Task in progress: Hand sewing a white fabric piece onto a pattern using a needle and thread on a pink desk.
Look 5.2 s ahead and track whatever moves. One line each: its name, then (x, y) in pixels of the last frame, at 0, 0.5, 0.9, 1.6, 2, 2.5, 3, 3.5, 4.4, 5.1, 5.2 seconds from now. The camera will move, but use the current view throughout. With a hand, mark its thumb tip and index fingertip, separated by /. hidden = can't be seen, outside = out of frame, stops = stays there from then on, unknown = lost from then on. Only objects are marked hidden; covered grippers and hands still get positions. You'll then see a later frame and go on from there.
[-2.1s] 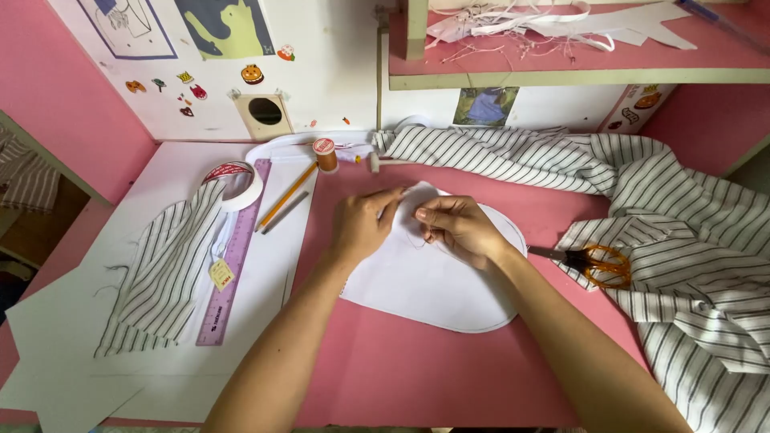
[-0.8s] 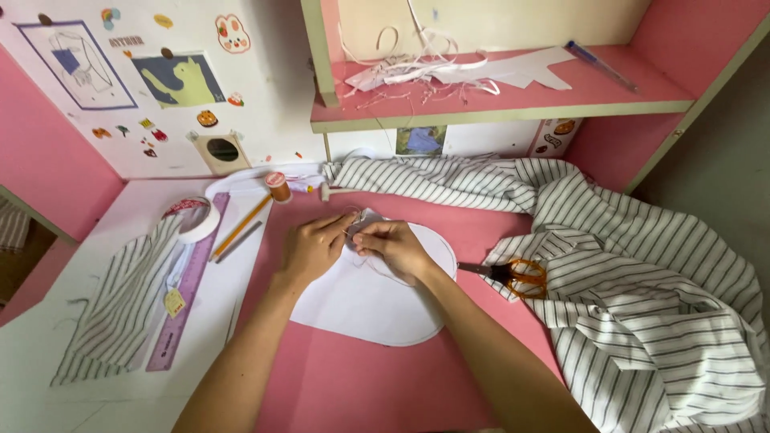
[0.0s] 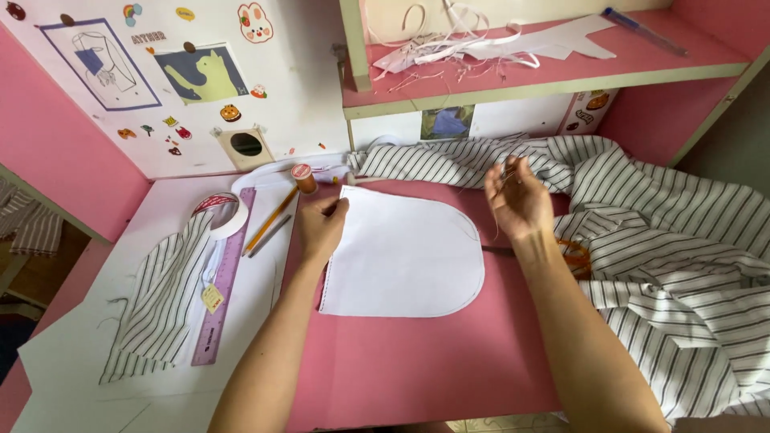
white rounded pattern piece with striped fabric backing: (402, 254) (399, 244) (401, 252) (416, 276) (421, 286) (423, 287) (421, 285) (424, 285) (419, 289) (422, 294) (423, 298)
sewing needle with orange thread: (520, 160) (536, 152) (577, 140) (386, 197) (380, 216) (381, 221) (385, 227) (385, 218) (387, 216) (387, 222) (389, 225)
left hand: (342, 205)/(346, 201) (335, 199)/(337, 191) (340, 206)/(337, 183) (357, 212)/(365, 215) (372, 215)/(373, 218) (372, 217)/(371, 221) (372, 216)/(374, 218) (374, 217)/(376, 212) (376, 221)/(383, 222) (382, 224)/(387, 220) (379, 228)/(388, 224)
right hand: (527, 160)/(515, 162) (534, 158)/(528, 159) (572, 150)/(564, 151) (392, 203)/(396, 207) (386, 218)/(385, 225) (385, 225)/(384, 231) (395, 226)/(393, 229) (390, 226)/(389, 230) (395, 215)/(397, 221) (386, 224)/(383, 231) (389, 226)/(384, 233)

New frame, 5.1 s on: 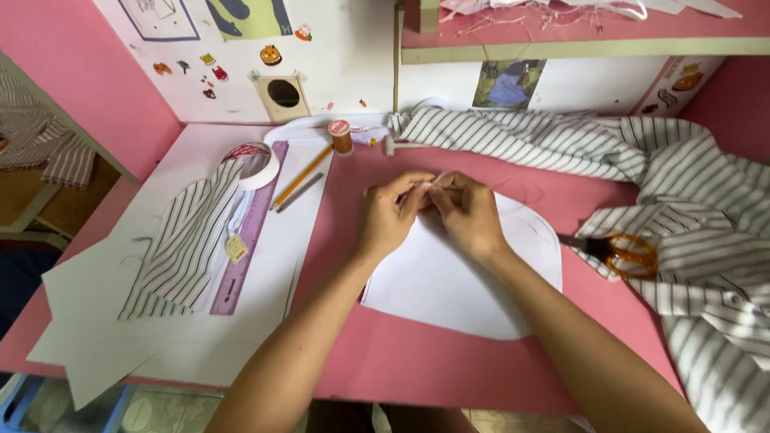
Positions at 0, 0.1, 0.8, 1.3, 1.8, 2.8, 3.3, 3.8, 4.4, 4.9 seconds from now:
white rounded pattern piece with striped fabric backing: (461, 265) (461, 270) (463, 288) (481, 314) (476, 314) (456, 301) (450, 308) (447, 291) (455, 336) (458, 345)
sewing needle with orange thread: (431, 184) (434, 187) (471, 217) (437, 219) (431, 225) (609, 152) outside (731, 132) (545, 181) (472, 194)
left hand: (427, 183)/(434, 180) (423, 188)/(434, 184) (381, 229)/(386, 214) (407, 239)/(425, 233) (402, 237)/(419, 234) (399, 225)/(401, 219) (394, 228)/(393, 241) (389, 224)/(394, 218) (415, 246)/(423, 243) (415, 252)/(424, 251)
right hand: (430, 186)/(425, 192) (434, 188)/(427, 195) (475, 226)/(470, 217) (438, 221)/(443, 210) (428, 230)/(419, 225) (617, 151)/(619, 152) outside outside (544, 201)/(534, 183) (468, 203)/(464, 207)

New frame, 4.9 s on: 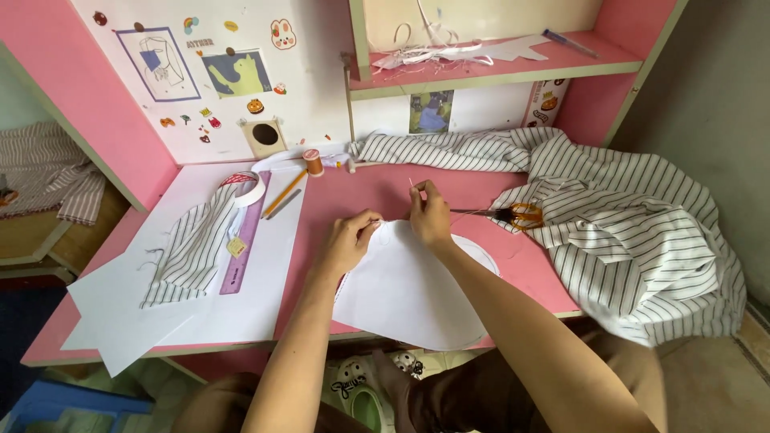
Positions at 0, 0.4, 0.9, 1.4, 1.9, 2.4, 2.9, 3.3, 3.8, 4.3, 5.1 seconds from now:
white rounded pattern piece with striped fabric backing: (415, 286) (412, 280) (417, 280) (404, 257) (400, 247) (403, 248) (409, 241) (411, 242) (395, 234) (369, 234) (352, 227)
sewing needle with orange thread: (411, 184) (386, 184) (436, 134) (378, 179) (372, 183) (375, 184) (380, 179) (383, 181) (421, 155) (387, 213) (392, 163)
left hand: (376, 223)/(382, 222) (370, 224)/(371, 223) (369, 221)/(366, 222) (364, 195)/(363, 198) (367, 182)/(364, 182) (368, 183)/(366, 184) (371, 183)/(371, 183) (373, 184)/(374, 183) (347, 177)/(350, 174) (360, 162)/(362, 161) (359, 185)/(365, 186)
right hand: (410, 190)/(408, 194) (389, 194)/(385, 187) (437, 139)/(441, 135) (377, 178)/(376, 177) (377, 192)/(375, 189) (380, 187)/(379, 189) (387, 183)/(386, 186) (391, 184)/(392, 187) (419, 161)/(421, 163) (391, 211)/(393, 212) (398, 168)/(403, 171)

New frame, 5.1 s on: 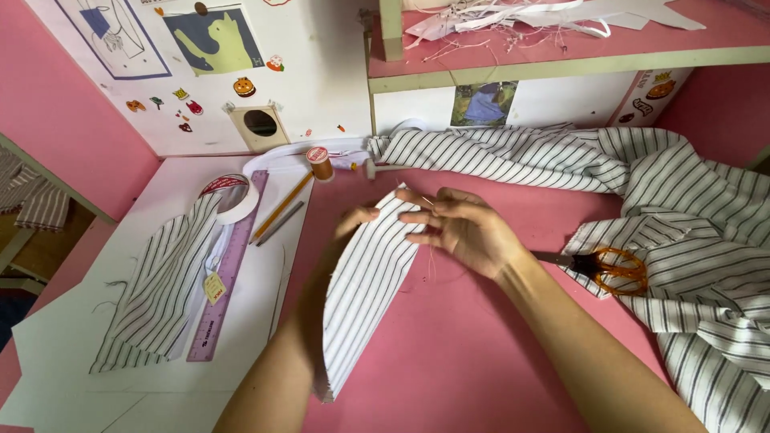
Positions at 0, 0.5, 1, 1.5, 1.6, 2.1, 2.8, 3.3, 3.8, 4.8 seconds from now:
white rounded pattern piece with striped fabric backing: (365, 283) (372, 286) (372, 287) (372, 286) (372, 287) (371, 287) (371, 286) (374, 288) (380, 300) (399, 315)
left hand: (379, 213)/(386, 212) (386, 219)/(381, 233) (398, 219)/(384, 236) (392, 218)/(380, 240) (391, 218)/(378, 240) (395, 219)/(378, 239) (394, 218)/(370, 237) (404, 219)/(385, 241) (397, 208)/(416, 202) (412, 214)/(407, 192)
right hand: (436, 210)/(444, 215) (418, 213)/(425, 218) (417, 211)/(420, 216) (417, 211)/(421, 215) (417, 211)/(420, 215) (416, 211)/(420, 215) (416, 210)/(422, 214) (419, 208)/(423, 212) (420, 201)/(420, 204) (424, 207)/(420, 209)

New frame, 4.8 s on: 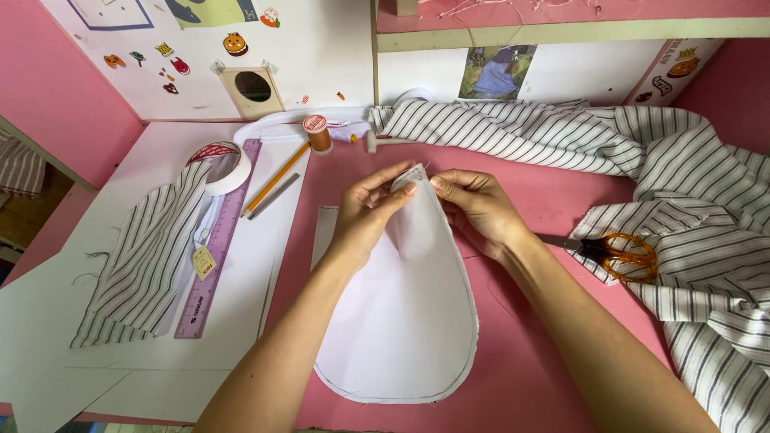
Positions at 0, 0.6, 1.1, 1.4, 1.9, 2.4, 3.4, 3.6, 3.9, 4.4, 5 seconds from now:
white rounded pattern piece with striped fabric backing: (401, 295) (401, 308) (432, 299) (441, 287) (460, 300) (425, 247) (478, 269) (445, 233) (416, 214) (465, 242) (451, 228)
sewing needle with orange thread: (430, 179) (433, 188) (422, 181) (407, 181) (420, 186) (432, 194) (416, 206) (403, 256) (441, 348) (423, 193) (399, 245)
left hand: (418, 190)/(413, 165) (426, 202)/(415, 207) (409, 186)/(403, 196) (397, 188)/(396, 191) (415, 199)/(414, 196) (363, 177)/(357, 179) (407, 194)/(407, 192) (365, 174)/(361, 174) (335, 161)/(332, 161) (391, 181)/(396, 177) (368, 174)/(377, 171)
right hand: (431, 182)/(427, 184) (434, 193)/(430, 194) (432, 191)/(424, 185) (462, 166)/(456, 157) (424, 186)/(426, 188) (433, 205)/(429, 201) (419, 211)/(418, 215) (402, 248)/(401, 252) (433, 351)/(434, 350) (427, 197)/(424, 198) (402, 242)/(401, 246)

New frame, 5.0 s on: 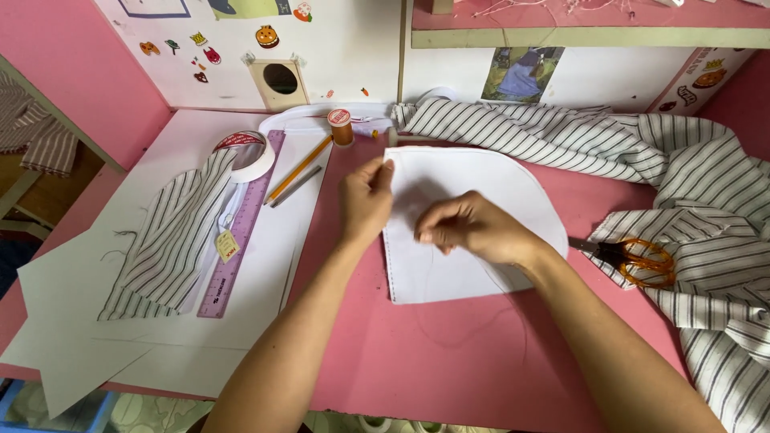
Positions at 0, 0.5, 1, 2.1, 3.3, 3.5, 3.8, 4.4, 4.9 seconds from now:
white rounded pattern piece with striped fabric backing: (467, 225) (470, 224) (481, 243) (480, 245) (487, 231) (487, 233) stops
sewing needle with orange thread: (417, 237) (431, 245) (429, 203) (412, 225) (435, 169) (437, 167) (439, 171) (439, 171) (439, 179)
left hand: (388, 168)/(396, 165) (390, 165)/(396, 169) (401, 167)/(410, 164) (414, 178)/(403, 200) (427, 176)/(421, 182) (427, 176)/(420, 181) (428, 176)/(422, 177) (425, 175)/(428, 176) (423, 183)/(433, 178)
right hand: (421, 235)/(420, 238) (437, 233)/(428, 236) (432, 201)/(431, 201) (415, 225)/(410, 225) (449, 176)/(442, 182) (451, 178)/(441, 182) (451, 180)/(444, 183) stops

